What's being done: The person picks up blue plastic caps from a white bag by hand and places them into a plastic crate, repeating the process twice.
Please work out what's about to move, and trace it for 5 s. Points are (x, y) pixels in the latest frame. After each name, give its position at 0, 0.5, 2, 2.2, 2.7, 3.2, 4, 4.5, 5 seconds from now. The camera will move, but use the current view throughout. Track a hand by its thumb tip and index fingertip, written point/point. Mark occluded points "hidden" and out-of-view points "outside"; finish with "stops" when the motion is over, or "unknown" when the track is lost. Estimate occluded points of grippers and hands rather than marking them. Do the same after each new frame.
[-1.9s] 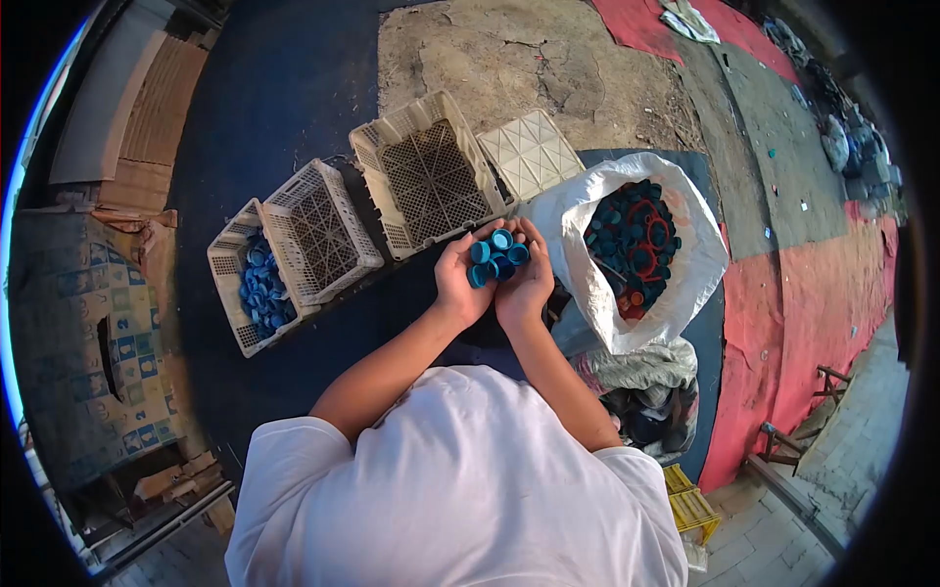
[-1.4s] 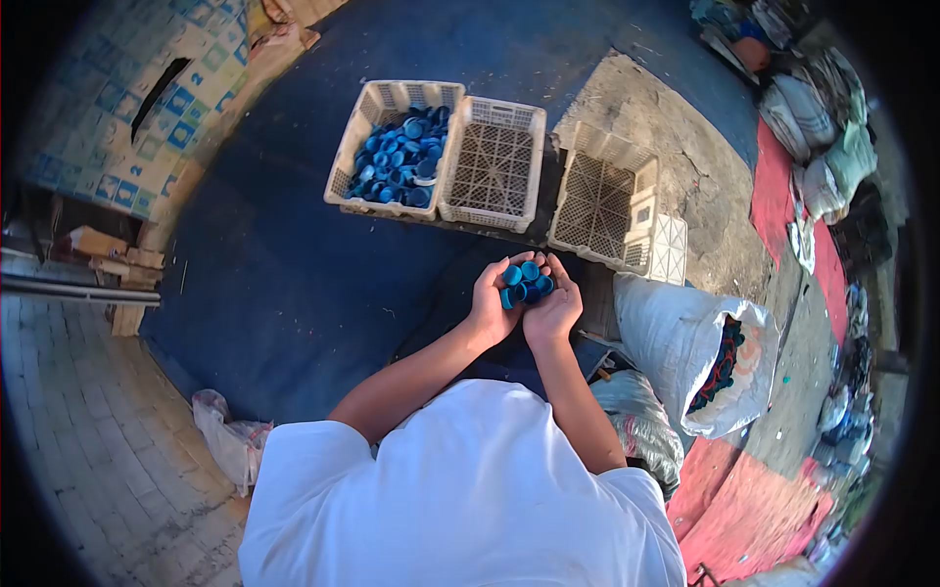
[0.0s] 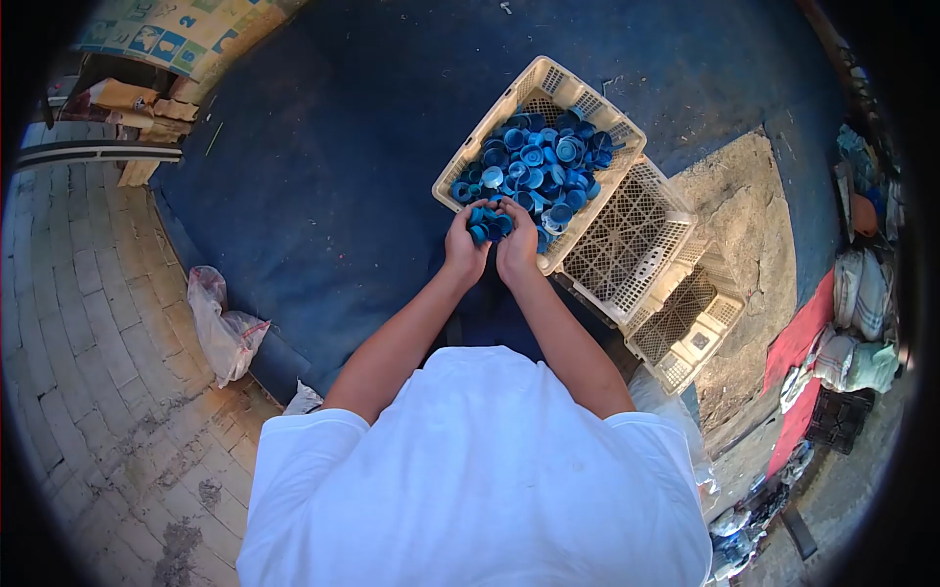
handful of blue plastic caps: (489, 225) (476, 191) hidden hidden hidden hidden hidden hidden hidden
left hand: (467, 208)/(485, 201) (458, 173)/(475, 174) (537, 201)/(543, 219) (580, 248)/(580, 263) (631, 380)/(624, 391) (647, 449)/(639, 455) (672, 499)/(676, 498) (675, 493)/(677, 493) (685, 507)/(683, 506)
right hand: (510, 206)/(504, 196) (493, 182)/(491, 176) (572, 312)/(570, 299) (578, 357)/(578, 344) (581, 445)/(584, 435) (588, 491)/(590, 484) (652, 507)/(658, 509) (654, 514)/(652, 518) (656, 481)/(663, 485)

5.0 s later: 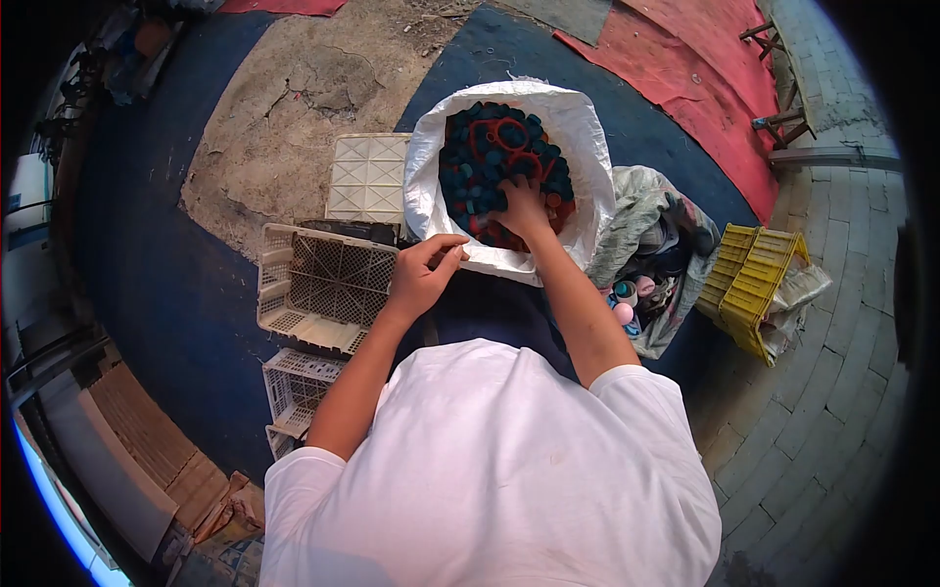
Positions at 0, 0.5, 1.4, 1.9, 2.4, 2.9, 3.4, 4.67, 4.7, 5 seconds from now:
handful of blue plastic caps: hidden (508, 204) (514, 213) (495, 209) (489, 215) (500, 217) (508, 219) (491, 218) stops
left hand: (458, 252)/(466, 242) (454, 246)/(462, 239) (493, 174)/(514, 177) (482, 178)/(498, 179) (473, 176)/(498, 171) (493, 189)/(507, 181) (505, 201)/(499, 191) (481, 190)/(503, 185) stops
right hand: (496, 215)/(501, 188) (503, 210)/(505, 194) (514, 231)/(518, 209) (509, 227)/(504, 205) (503, 230)/(503, 207) (529, 201)/(536, 183) (530, 208)/(536, 190) (510, 214)/(511, 195) (515, 214)/(514, 195) (555, 206)/(554, 197)

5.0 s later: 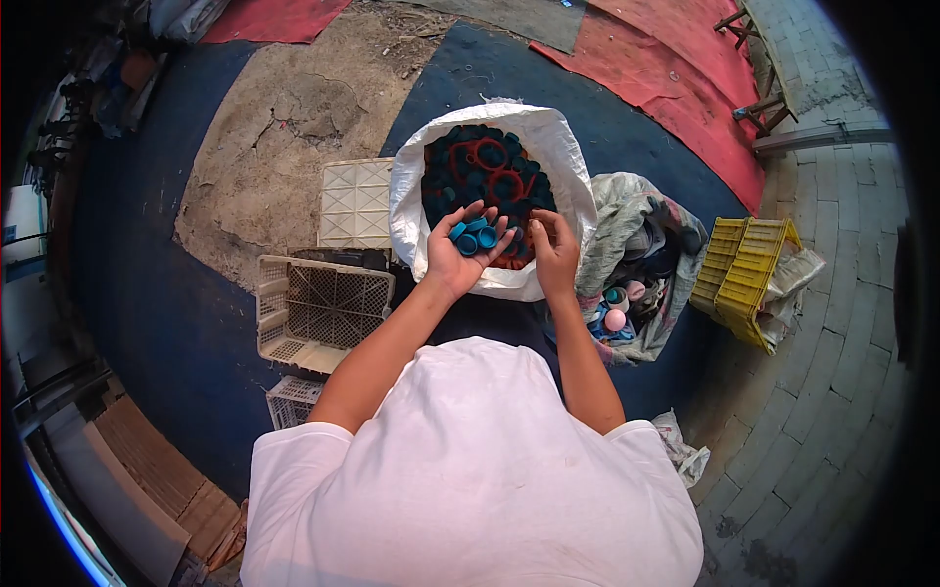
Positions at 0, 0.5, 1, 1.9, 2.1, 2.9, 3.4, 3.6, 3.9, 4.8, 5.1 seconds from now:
handful of blue plastic caps: (473, 236) (458, 225) (461, 224) (465, 227) (471, 224) (468, 224) (477, 229) (486, 237) (489, 246) (441, 431) (468, 517)
left hand: (461, 211)/(478, 204) (445, 203)/(461, 194) (447, 201)/(464, 193) (454, 202)/(472, 195) (456, 202)/(475, 195) (457, 199)/(475, 194) (462, 205)/(480, 198) (463, 208)/(483, 200) (460, 225)/(482, 209) (414, 444)/(412, 424) (456, 533)/(446, 523)
right hand: (535, 224)/(534, 215) (512, 244)/(516, 214) (508, 252)/(506, 233) (523, 220)/(522, 213) (510, 216)/(510, 204) (476, 240)/(466, 211) (483, 239)/(493, 201) (520, 221)/(515, 196) (529, 221)/(507, 198) (438, 410)/(425, 389) (458, 505)/(441, 501)

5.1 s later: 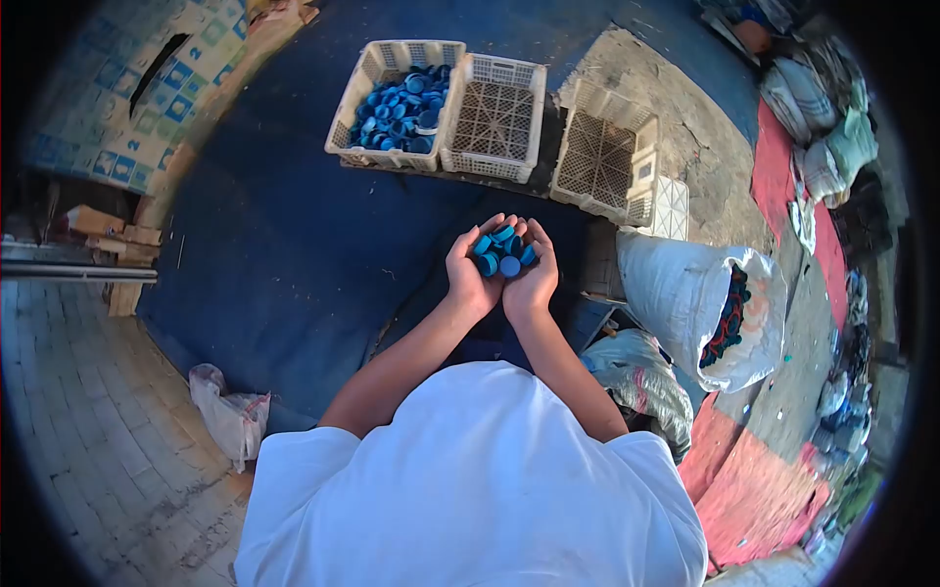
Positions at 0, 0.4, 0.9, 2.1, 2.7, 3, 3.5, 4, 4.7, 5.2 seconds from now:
handful of blue plastic caps: (501, 252) (403, 246) (348, 162) hidden hidden hidden hidden hidden hidden hidden
left hand: (476, 228)/(503, 218) (373, 232)/(393, 214) (322, 150)/(340, 138) (352, 96)/(369, 104) (373, 88)/(388, 96) (407, 104)/(420, 115) (497, 158)/(507, 175) (571, 194)/(578, 212) (716, 244)/(715, 268) (762, 253)/(759, 279)
right hand: (541, 243)/(532, 221) (433, 220)/(422, 207) (370, 141)/(366, 136) (393, 113)/(400, 124) (390, 216)/(389, 235) (394, 234)/(390, 249) (446, 275)/(441, 287) (479, 300)/(469, 304) (589, 312)/(572, 314) (731, 316)/(723, 318)

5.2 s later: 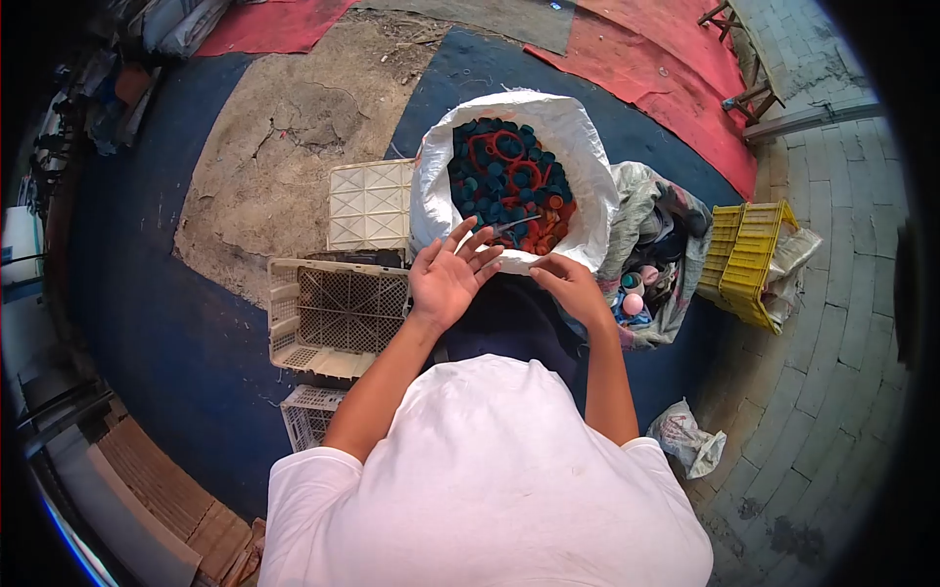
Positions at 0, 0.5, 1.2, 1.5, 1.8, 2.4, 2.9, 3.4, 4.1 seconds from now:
handful of blue plastic caps: hidden hidden hidden hidden (515, 202) (541, 193) (510, 200) (505, 213) (496, 229)
left hand: (437, 239)/(474, 220) (433, 218)/(463, 196) (445, 207)/(471, 195) (451, 202)/(475, 196) (456, 205)/(477, 199) (483, 200)/(500, 203) (491, 182)/(516, 186) (474, 182)/(505, 182) (464, 198)/(493, 183)
right hand: (535, 272)/(534, 270) (498, 225)/(488, 201) (491, 212)/(483, 200) (495, 217)/(491, 208) (512, 211)/(509, 190) (541, 200)/(539, 184) (512, 227)/(511, 201) (515, 239)/(510, 213) (513, 244)/(509, 215)

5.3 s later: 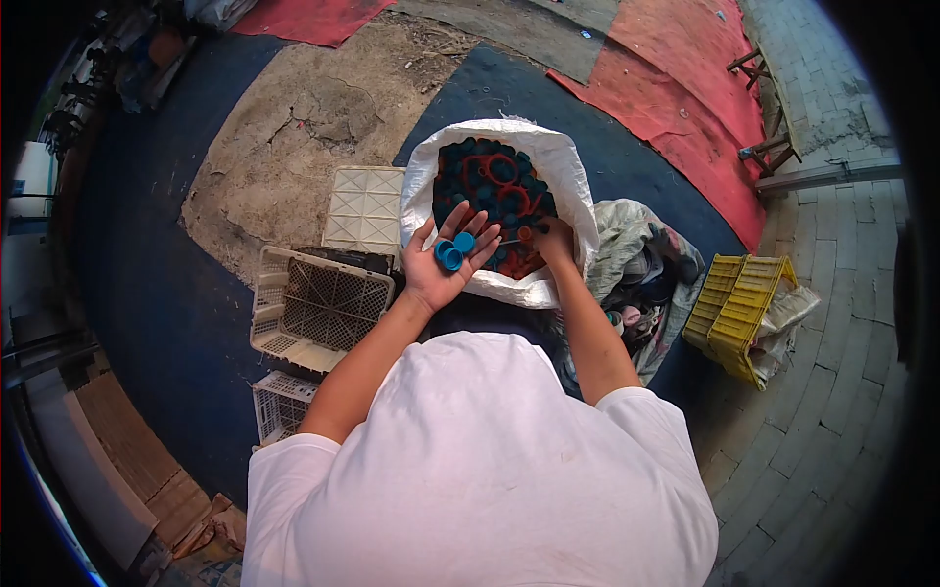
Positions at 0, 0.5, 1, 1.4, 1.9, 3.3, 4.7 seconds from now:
handful of blue plastic caps: (454, 251) (455, 246) (457, 244) (460, 256) (464, 257) (440, 284) (464, 274)
left hand: (430, 217)/(465, 201) (434, 212)/(468, 196) (438, 210)/(469, 202) (438, 224)/(468, 215) (448, 227)/(473, 219) (418, 259)/(439, 245) (442, 249)/(464, 236)
right hand: (531, 229)/(535, 224) (524, 236)/(527, 231) (467, 248)/(471, 229) (463, 264)/(475, 239) (490, 267)/(489, 225) (511, 205)/(513, 196) (485, 268)/(483, 245)

